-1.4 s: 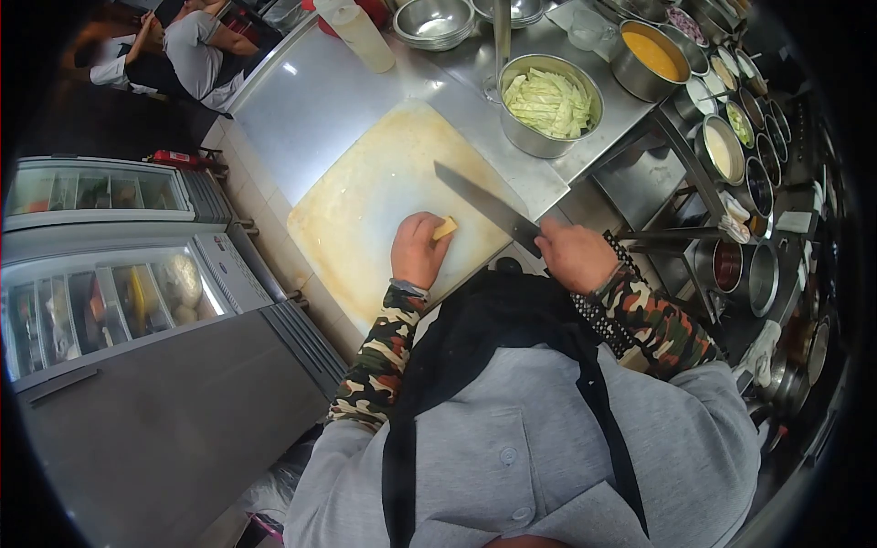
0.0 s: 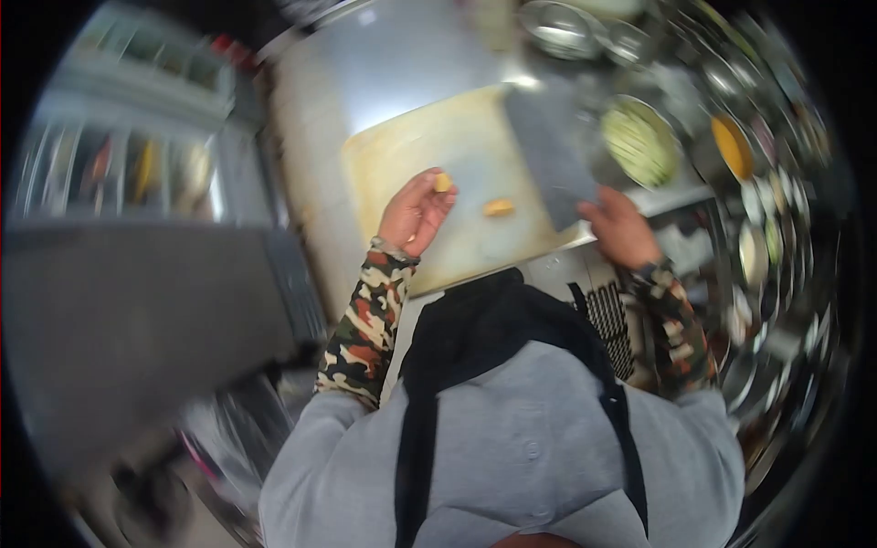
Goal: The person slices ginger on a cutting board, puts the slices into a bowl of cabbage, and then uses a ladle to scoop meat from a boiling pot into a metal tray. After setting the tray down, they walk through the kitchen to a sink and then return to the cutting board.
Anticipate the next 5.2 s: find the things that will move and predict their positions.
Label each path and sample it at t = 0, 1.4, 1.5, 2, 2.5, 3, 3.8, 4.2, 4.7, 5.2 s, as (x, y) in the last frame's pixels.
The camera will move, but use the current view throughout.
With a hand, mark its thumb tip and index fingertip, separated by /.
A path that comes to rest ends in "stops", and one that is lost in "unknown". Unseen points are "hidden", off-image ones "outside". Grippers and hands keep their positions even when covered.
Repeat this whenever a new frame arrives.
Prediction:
steel cleaver: (547, 153) (536, 208) (532, 211) (516, 202) (540, 192) (551, 179) (545, 218) (528, 206) (527, 207) (519, 208)
yellow ginger: (497, 207) (515, 209) (516, 211) (509, 207) (523, 219) (514, 180) (524, 217) stops
left hand: (414, 172)/(434, 169) (507, 214)/(507, 204) (508, 212)/(509, 203) (501, 208)/(500, 198) (514, 219)/(518, 206) (494, 152)/(525, 156) (513, 215)/(519, 208) (512, 215)/(517, 207) (510, 215)/(514, 208) (509, 215)/(511, 210)
right hand: (581, 206)/(585, 200) (593, 262)/(602, 261) (592, 266)/(599, 264) (570, 256)/(572, 249) (584, 240)/(592, 240) (587, 225)/(587, 234) (600, 271)/(604, 268) (582, 259)/(584, 256) (584, 267)/(584, 258) (577, 264)/(576, 257)

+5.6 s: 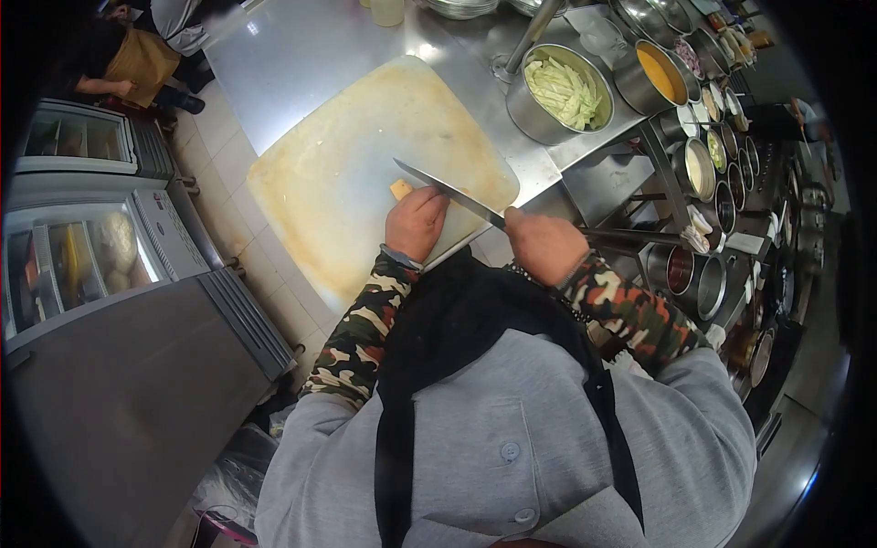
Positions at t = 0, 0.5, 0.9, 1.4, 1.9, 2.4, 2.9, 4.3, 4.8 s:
steel cleaver: (449, 192) (439, 183) (446, 195) (447, 200) (438, 202) (423, 197) (425, 202) (435, 234) (513, 167)
left hand: (444, 203)/(445, 197) (439, 205)/(441, 196) (396, 205)/(399, 193) (427, 214)/(425, 205) (417, 211)/(422, 204) (417, 211)/(419, 206) (418, 213)/(419, 209) (393, 159)/(395, 143) (466, 216)/(447, 168)
right hand: (521, 233)/(520, 226) (507, 218)/(508, 215) (501, 230)/(509, 224) (526, 248)/(524, 236) (512, 244)/(509, 234) (494, 234)/(494, 226) (497, 242)/(495, 233) (492, 259)/(478, 251) (540, 202)/(546, 217)

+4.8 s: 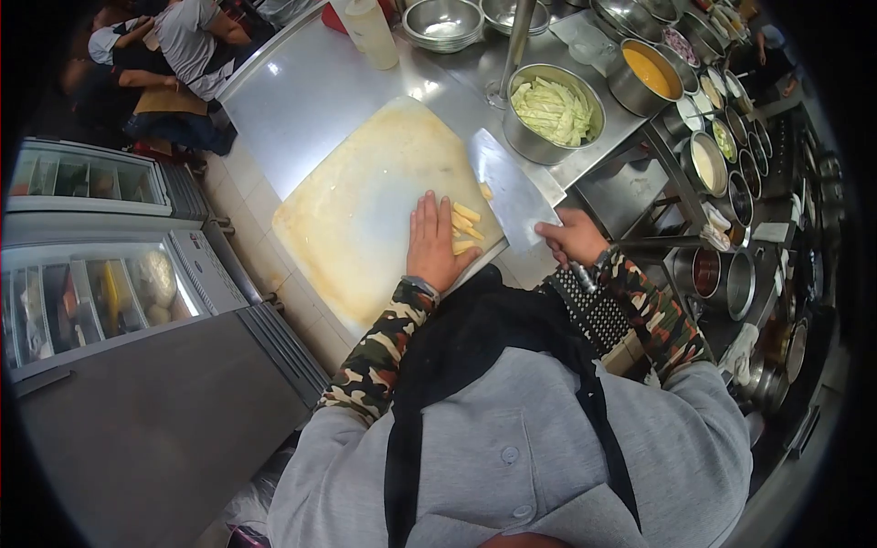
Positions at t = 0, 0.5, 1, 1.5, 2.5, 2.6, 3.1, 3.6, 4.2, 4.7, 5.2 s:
steel cleaver: (511, 190) (464, 226) (552, 127) (626, 112) (449, 159) (438, 160) (443, 173) (443, 173) hidden hidden hidden
yellow ginger: (465, 226) (457, 221) (557, 105) (627, 83) (532, 118) (532, 118) (532, 118) hidden hidden hidden hidden
long steel ladle: hidden hidden hidden hidden hidden hidden (727, 470) (727, 470) (741, 474) (738, 465) (754, 450)
left hand: (472, 242)/(448, 199) (473, 219)/(452, 191) (579, 127)/(588, 107) (653, 109)/(659, 95) (283, 219)/(277, 205) (292, 236)/(284, 221) (391, 204)/(381, 171) (651, 314)/(677, 294) (708, 345)/(723, 338) (751, 319)/(758, 315) (782, 363)/(785, 365)
right hand: (539, 222)/(547, 235) (494, 252)/(499, 259) (570, 207)/(572, 203) (636, 167)/(633, 174) (505, 211)/(490, 191) (477, 212)/(468, 196) (578, 334)/(601, 316) (716, 461)/(718, 466) (713, 484)/(708, 484) (728, 460)/(726, 461) (733, 460)/(732, 456)

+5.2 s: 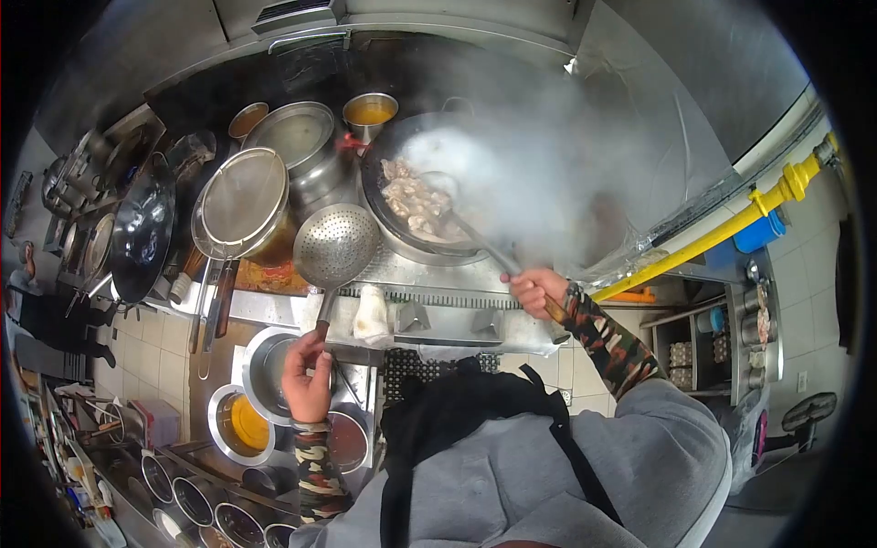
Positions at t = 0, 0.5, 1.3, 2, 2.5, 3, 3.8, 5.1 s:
long steel ladle: (463, 223) (500, 232) (490, 213) (477, 207) (477, 222) (492, 218) (492, 223) (488, 212)
pale meat chunks: (415, 201) (483, 214) (430, 172) (424, 181) (449, 210) (472, 205) (444, 190) (465, 200)
left hand: (325, 356)/(313, 334) (366, 346)/(355, 327) (382, 350)/(372, 329) (351, 394)/(334, 377) (361, 372)/(344, 350) (384, 345)/(371, 321) (370, 351)/(342, 323) (350, 302)/(359, 311)
right hand: (516, 278)/(508, 278) (562, 317)/(554, 307) (546, 267)/(546, 248) (509, 242)/(503, 243) (531, 289)/(523, 284) (562, 310)/(557, 298) (554, 281)/(555, 269) (515, 262)/(515, 264)

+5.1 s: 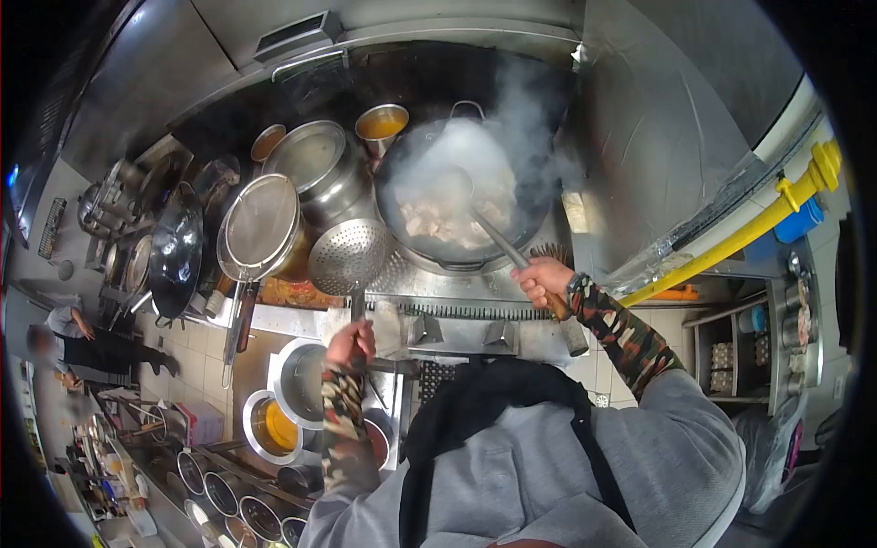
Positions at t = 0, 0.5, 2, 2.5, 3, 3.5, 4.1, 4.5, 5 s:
long steel ladle: (485, 225) (532, 181) (492, 146) (520, 175) (514, 224) (547, 233) (556, 219) (544, 231) (517, 215)
perforated steel skimmer: (349, 259) (369, 147) (401, 159) (421, 187) (448, 203) (455, 211) (458, 208) (464, 208) (463, 215)
pale meat chunks: (438, 222) (491, 205) (491, 205) (502, 213) (497, 222) (484, 219) (473, 217) (479, 219) (485, 219)
left hand: (360, 318)/(368, 326) (365, 234)/(350, 232) (386, 225)/(380, 233) (395, 242)/(384, 259) (451, 255)/(443, 271) (435, 265)/(425, 271) (424, 258)/(412, 267) (433, 261)/(427, 267) (440, 270)/(438, 273)
right hand: (517, 275)/(518, 277) (551, 232)/(557, 225) (546, 175)/(544, 167) (575, 215)/(577, 211) (543, 303)/(551, 293) (568, 308)/(574, 296) (636, 328)/(637, 292) (626, 318)/(621, 288) (543, 307)/(549, 281)

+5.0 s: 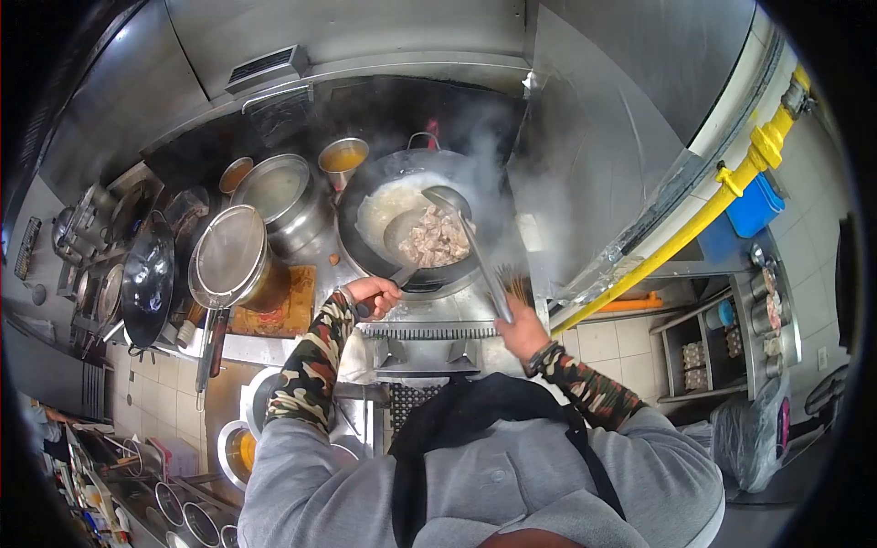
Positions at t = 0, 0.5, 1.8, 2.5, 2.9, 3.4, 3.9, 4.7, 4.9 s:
long steel ladle: (469, 234) (491, 194) (396, 124) (259, 178) (268, 204) (310, 263) (274, 176) (289, 221) (314, 257)
perforated steel skimmer: (419, 240) (426, 215) (373, 189) (300, 259) (301, 289) (306, 297) stops
pale meat chunks: (436, 237) (433, 214) (375, 190) (304, 263) (303, 294) (308, 299) (311, 303) (303, 301) (303, 301)
left hand: (399, 290)/(397, 293) (417, 245)/(423, 254) (391, 273)/(386, 274) (317, 347)/(324, 338) (313, 375)/(320, 364) (315, 360)/(312, 367) (316, 372)/(323, 369) (292, 361)/(268, 347) (297, 343)/(273, 323)
right hand: (498, 318)/(503, 294) (520, 281)/(522, 268) (438, 180)/(445, 177) (290, 192)/(298, 202) (292, 198)/(293, 205) (366, 268)/(365, 280) (312, 208)/(318, 204) (332, 209)/(330, 223) (365, 252)/(362, 266)

